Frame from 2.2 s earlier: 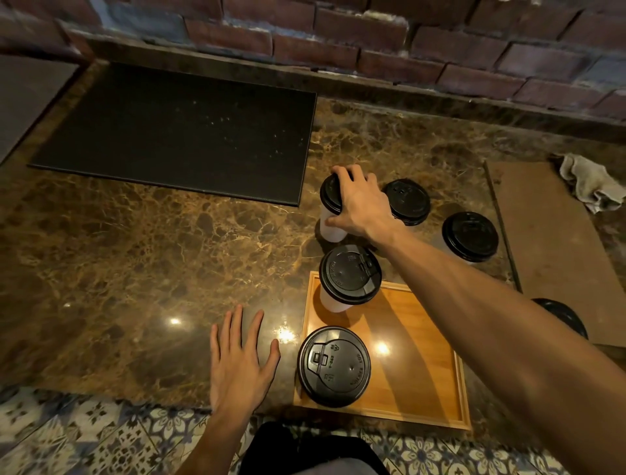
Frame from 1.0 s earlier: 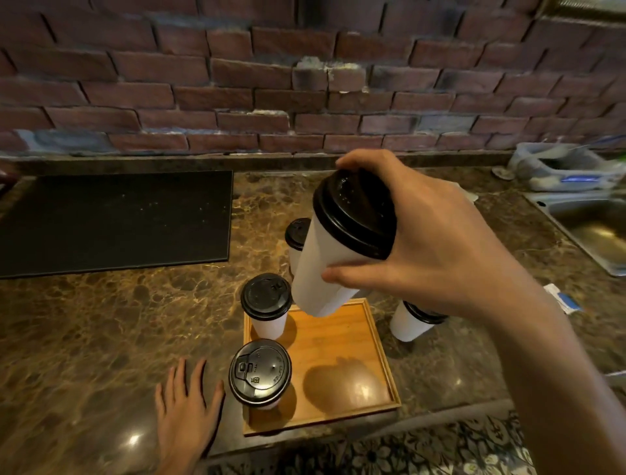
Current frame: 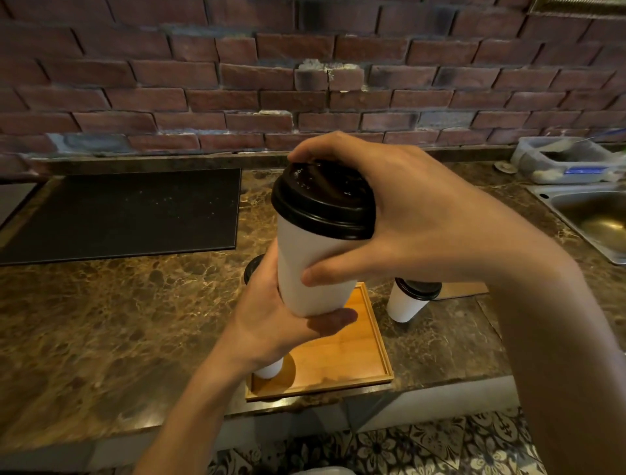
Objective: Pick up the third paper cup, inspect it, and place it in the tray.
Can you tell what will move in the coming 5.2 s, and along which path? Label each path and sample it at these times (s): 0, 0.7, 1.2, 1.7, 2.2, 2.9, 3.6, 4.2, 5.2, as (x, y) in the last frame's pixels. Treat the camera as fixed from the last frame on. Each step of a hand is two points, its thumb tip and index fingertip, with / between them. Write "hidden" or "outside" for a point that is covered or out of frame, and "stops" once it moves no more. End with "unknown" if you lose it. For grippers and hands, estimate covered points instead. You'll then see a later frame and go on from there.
white paper cup with black lid: (320, 240) (313, 240) (302, 194) (283, 199) (279, 208) (277, 213) (275, 207) (284, 190) (322, 185)
left hand: (356, 322)/(329, 241) (330, 319)/(337, 240) (340, 274)/(302, 179) (327, 256)/(291, 178) (318, 262)/(291, 190) (311, 279)/(292, 208) (305, 269)/(294, 210) (321, 241)/(309, 190) (353, 242)/(310, 168)
right hand: (302, 276)/(287, 157) (269, 162)/(232, 133) (239, 76)/(224, 85) (215, 113)/(221, 109) (215, 130)/(214, 135) (217, 133)/(205, 126) (233, 134)/(210, 131) (238, 107)/(219, 119) (302, 185)/(320, 157)

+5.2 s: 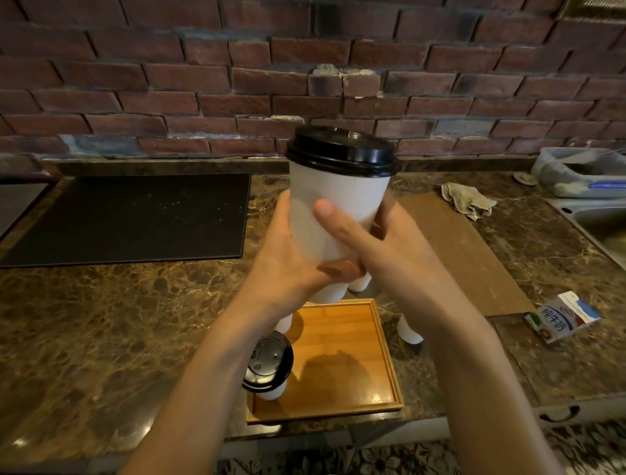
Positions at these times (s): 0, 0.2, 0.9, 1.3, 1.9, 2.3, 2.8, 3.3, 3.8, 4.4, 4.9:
white paper cup with black lid: (335, 211) (333, 211) (334, 209) (335, 220) (328, 202) (330, 204) (331, 202) (326, 215) (324, 204) (331, 199) (328, 212)
left hand: (368, 274)/(323, 189) (358, 265)/(318, 189) (351, 270)/(331, 196) (344, 271)/(336, 197) (353, 250)/(320, 169) (358, 254)/(318, 167) (347, 268)/(341, 203) (342, 278)/(343, 214) (352, 271)/(330, 197) (356, 262)/(331, 193) (349, 273)/(343, 206)
right hand: (315, 216)/(335, 179) (306, 224)/(334, 172) (315, 216)/(330, 162) (326, 223)/(322, 181) (312, 214)/(326, 166) (302, 215)/(334, 165) (316, 222)/(330, 160) (321, 236)/(319, 176) (304, 220)/(324, 162) (306, 212)/(332, 156) (323, 227)/(322, 170)

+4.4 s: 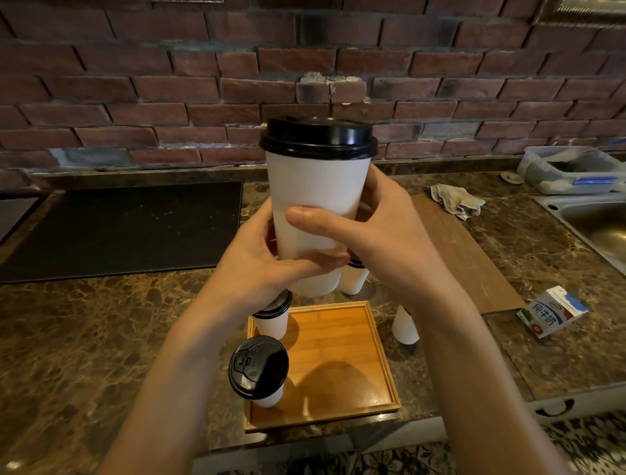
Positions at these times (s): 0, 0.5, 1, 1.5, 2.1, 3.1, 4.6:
white paper cup with black lid: (316, 204) (313, 216) (312, 207) (317, 202) (319, 220) (317, 210) (321, 208)
left hand: (342, 264)/(317, 198) (334, 275)/(329, 210) (332, 267)/(315, 201) (349, 263)/(314, 192) (330, 282)/(335, 215) (343, 273)/(316, 194) (350, 264)/(318, 186)
right hand: (291, 217)/(316, 162) (308, 231)/(306, 177) (292, 222)/(312, 166) (288, 211)/(321, 157) (318, 231)/(307, 180) (285, 221)/(322, 162) (293, 216)/(327, 160)

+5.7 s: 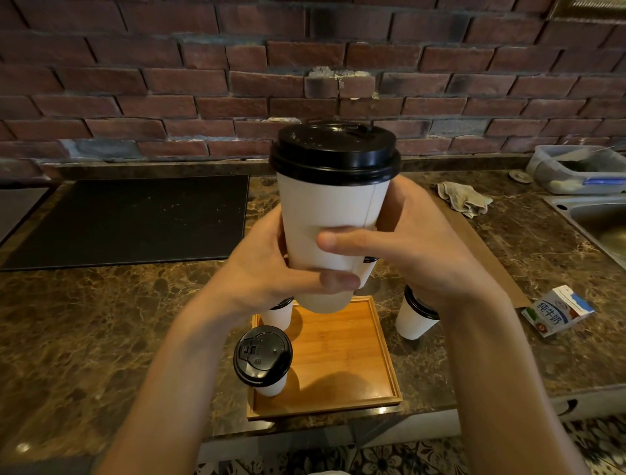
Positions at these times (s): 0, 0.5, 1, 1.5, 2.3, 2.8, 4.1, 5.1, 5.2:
white paper cup with black lid: (331, 215) (314, 195) (317, 194) (325, 193) (324, 185) (321, 189) (324, 189) stops
left hand: (346, 285)/(340, 211) (347, 256)/(316, 176) (340, 260)/(314, 175) (339, 268)/(332, 183) (346, 249)/(322, 170) (353, 250)/(310, 164) (341, 255)/(328, 182) (343, 251)/(324, 176) (341, 256)/(327, 183)
right hand: (318, 240)/(324, 173) (302, 215)/(321, 145) (287, 205)/(325, 142) (315, 204)/(323, 151) (300, 190)/(324, 136) (289, 199)/(336, 133) (308, 207)/(324, 143) (299, 198)/(330, 135) (302, 204)/(329, 140)

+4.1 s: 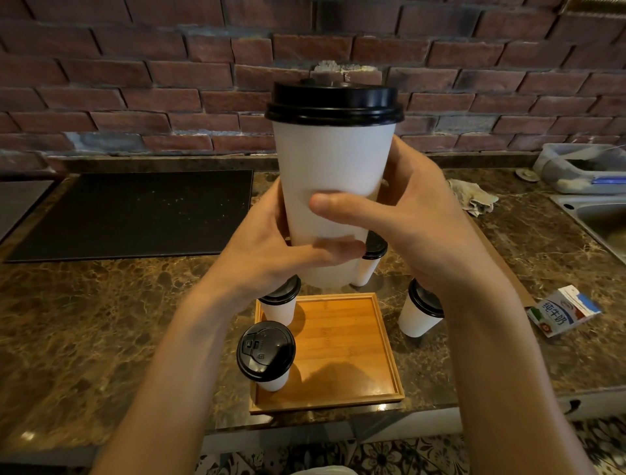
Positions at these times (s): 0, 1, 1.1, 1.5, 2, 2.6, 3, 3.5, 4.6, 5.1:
white paper cup with black lid: (332, 183) (333, 177) (333, 179) (334, 195) (331, 183) (334, 176) (330, 191) (328, 197) (334, 184) (332, 199)
left hand: (348, 251)/(335, 176) (350, 247)/(332, 170) (348, 252)/(334, 177) (347, 268)/(345, 191) (352, 250)/(334, 175) (358, 253)/(332, 167) (347, 262)/(344, 187) (343, 252)/(337, 187) (349, 243)/(336, 172) (348, 280)/(343, 196)
right hand: (316, 202)/(332, 136) (306, 193)/(338, 129) (309, 199)/(337, 133) (324, 222)/(333, 151) (305, 203)/(332, 135) (301, 188)/(341, 130) (319, 209)/(327, 144) (320, 205)/(325, 152) (313, 194)/(340, 134) (326, 215)/(328, 146)

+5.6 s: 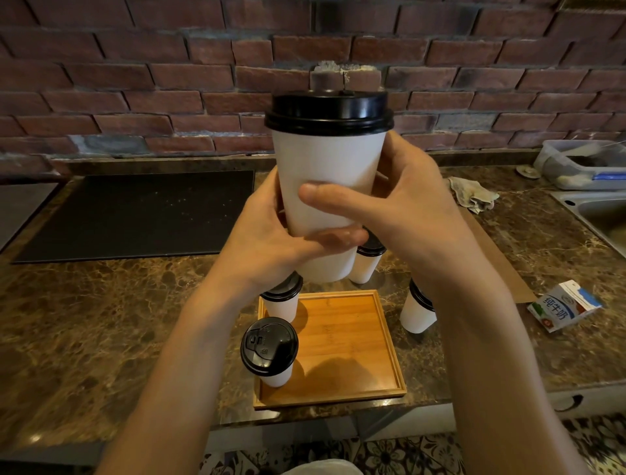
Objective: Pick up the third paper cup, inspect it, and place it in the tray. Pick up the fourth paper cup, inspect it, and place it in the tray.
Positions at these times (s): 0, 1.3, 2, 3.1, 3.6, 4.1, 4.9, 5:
white paper cup with black lid: (327, 184) (328, 190) (319, 186) (339, 290) (331, 316) (323, 294) (324, 282) (324, 282)
left hand: (352, 240)/(328, 163) (345, 246)/(333, 172) (343, 235)/(317, 164) (240, 350)/(230, 325) (247, 364)/(233, 337) (250, 363)/(234, 334) stops
right hand: (305, 191)/(330, 133) (318, 197)/(325, 145) (295, 189)/(326, 138) (320, 312)/(352, 264) (310, 338)/(344, 299) (304, 313)/(337, 277) (320, 233)/(334, 197) (306, 240)/(317, 202)

